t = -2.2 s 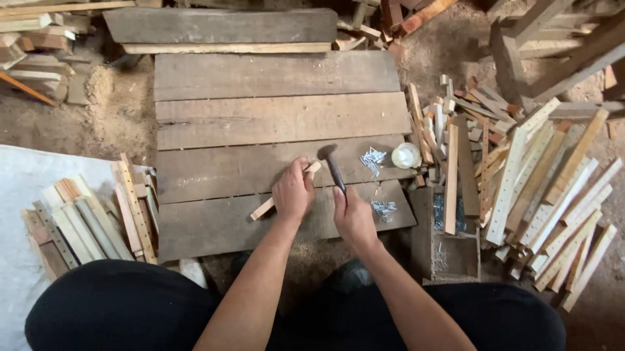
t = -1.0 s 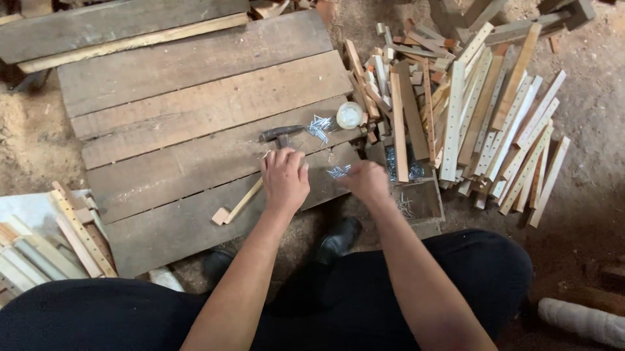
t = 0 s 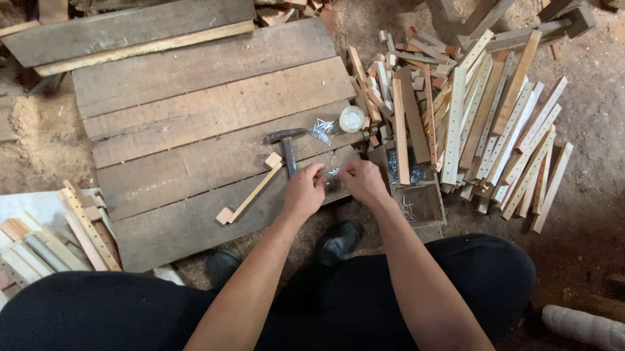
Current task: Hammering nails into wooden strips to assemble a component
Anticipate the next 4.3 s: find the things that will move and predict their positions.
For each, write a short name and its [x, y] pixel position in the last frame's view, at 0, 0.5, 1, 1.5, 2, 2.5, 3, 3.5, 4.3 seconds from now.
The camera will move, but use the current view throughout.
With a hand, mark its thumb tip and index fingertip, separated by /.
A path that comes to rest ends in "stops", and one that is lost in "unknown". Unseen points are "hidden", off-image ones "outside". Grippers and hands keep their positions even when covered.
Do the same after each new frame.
hammer: [290, 158] [290, 158] [290, 158] [290, 158] [290, 158] [290, 158] [290, 164] [289, 150] [266, 164]
short wooden strip with end blocks: [253, 192] [253, 192] [253, 192] [253, 192] [239, 182] [233, 181] [236, 181] [235, 180] [232, 190]
left hand: [327, 179]/[325, 169] [321, 176]/[320, 167] [319, 172]/[319, 165] [289, 169]/[288, 165] [249, 163]/[250, 160] [258, 162]/[255, 161] [252, 155]/[252, 153] [254, 154]/[256, 152] [257, 157]/[256, 153]
right hand: [339, 174]/[340, 173] [341, 176]/[341, 174] [328, 173]/[327, 170] [338, 168]/[337, 169] [275, 165]/[273, 169] [263, 160]/[261, 160] [284, 174]/[300, 170] [283, 167]/[292, 156] [275, 182]/[269, 159]

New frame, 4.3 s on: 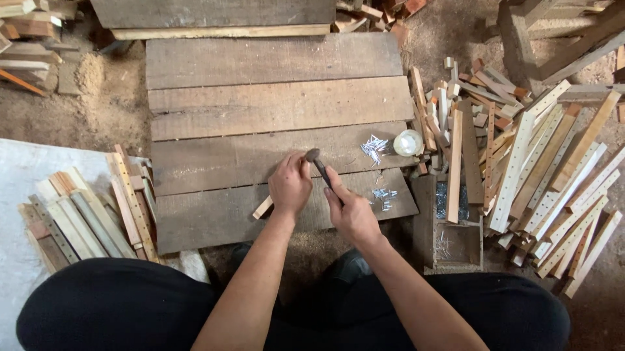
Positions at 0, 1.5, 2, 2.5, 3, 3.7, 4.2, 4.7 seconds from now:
hammer: [324, 175] [325, 172] [327, 173] [339, 180] [350, 205] stops
short wooden strip with end blocks: [279, 191] [281, 188] [281, 188] [285, 182] [317, 202] [332, 202] [338, 199] [341, 201]
left hand: [308, 162]/[307, 158] [306, 168]/[303, 157] [303, 169]/[302, 154] [296, 164]/[297, 166] [328, 176]/[335, 179] [334, 173]/[337, 174] [341, 172]/[345, 172] [345, 173]/[349, 173]
right hand: [328, 194]/[326, 170] [319, 187]/[324, 179] [324, 187]/[330, 176] [340, 184]/[332, 192] [356, 170]/[359, 152] [418, 155]/[421, 146] [423, 151]/[419, 154] [426, 148]/[423, 153]

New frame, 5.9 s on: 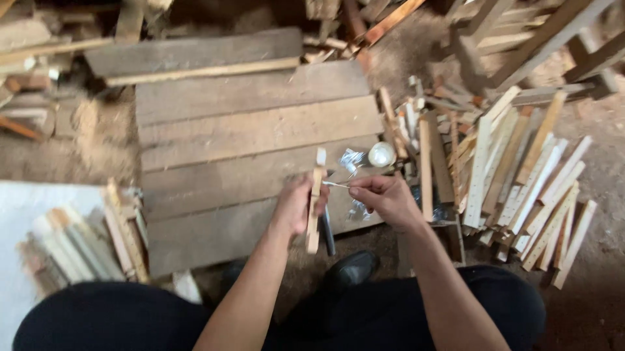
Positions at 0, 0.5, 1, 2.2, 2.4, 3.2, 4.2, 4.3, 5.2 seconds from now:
short wooden strip with end blocks: [315, 201] [291, 185] [290, 185] [299, 198] [280, 202] [281, 196] stops
thin glue applicator stick: [339, 184] [311, 219] [311, 218] [391, 157] [391, 157] [391, 157] hidden hidden hidden
long orange-brown wooden strip with holes: [539, 139] [539, 139] [539, 139] [539, 139] [539, 139] [539, 139] [537, 135] [536, 135] [400, 139]
left hand: [313, 175]/[325, 174] [279, 161]/[291, 159] [279, 162]/[290, 160] [292, 182]/[296, 179] [276, 189]/[280, 188] [350, 179]/[353, 177] [513, 191]/[502, 180] [509, 190]/[498, 181] [404, 149]/[410, 145]
right hand: [353, 192]/[350, 184] [326, 223]/[322, 218] [323, 225]/[318, 216] [312, 195]/[313, 198] [282, 213]/[286, 213] [345, 194]/[343, 193] [508, 175]/[523, 175] [506, 174]/[506, 181] [381, 215]/[386, 215]

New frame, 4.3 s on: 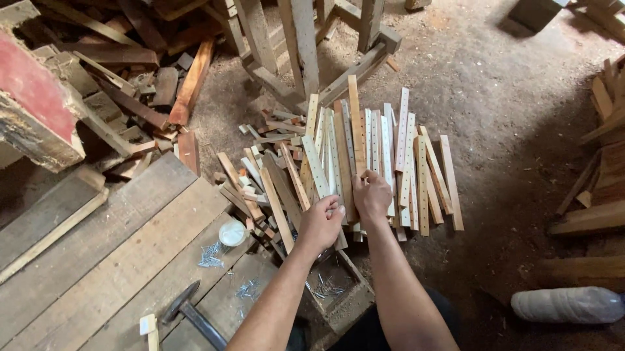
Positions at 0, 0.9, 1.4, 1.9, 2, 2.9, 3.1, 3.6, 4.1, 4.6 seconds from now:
short wooden strip with end blocks: [152, 337] [152, 337] [153, 345] outside [166, 343] outside outside [147, 339] [100, 348] [91, 349]
long orange-brown wooden strip with holes: [357, 125] [218, 232] [117, 323] outside [97, 350] [140, 339] [151, 331] [147, 339] [93, 347] [84, 349]
left hand: [345, 209]/[339, 199] [214, 252]/[224, 237] [126, 343]/[135, 327] outside/[95, 350] outside outside/[133, 336] [121, 341]/[148, 328] outside/[140, 341] outside/[97, 346] outside
right hand: [352, 178]/[358, 181] [237, 327]/[248, 317] outside outside outside outside outside [144, 348]/[142, 346] outside outside

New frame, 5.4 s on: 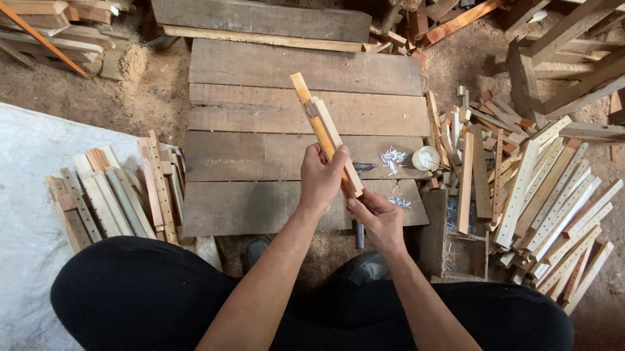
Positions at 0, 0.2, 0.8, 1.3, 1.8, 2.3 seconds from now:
short wooden strip with end blocks: [335, 147] [337, 145] [342, 143] [340, 142] [367, 164] [337, 172]
long orange-brown wooden strip with holes: [327, 143] [328, 140] [336, 137] [340, 133] [363, 158] [337, 171]
left hand: [345, 147]/[331, 148] [347, 144]/[337, 145] [350, 144]/[342, 140] [346, 144]/[348, 137] [367, 159]/[368, 151] [325, 136]/[336, 126]
right hand: [348, 201]/[359, 185] [351, 199]/[364, 185] [357, 199]/[371, 185] [354, 199]/[364, 189] [364, 191]/[360, 187] [339, 207]/[340, 195]

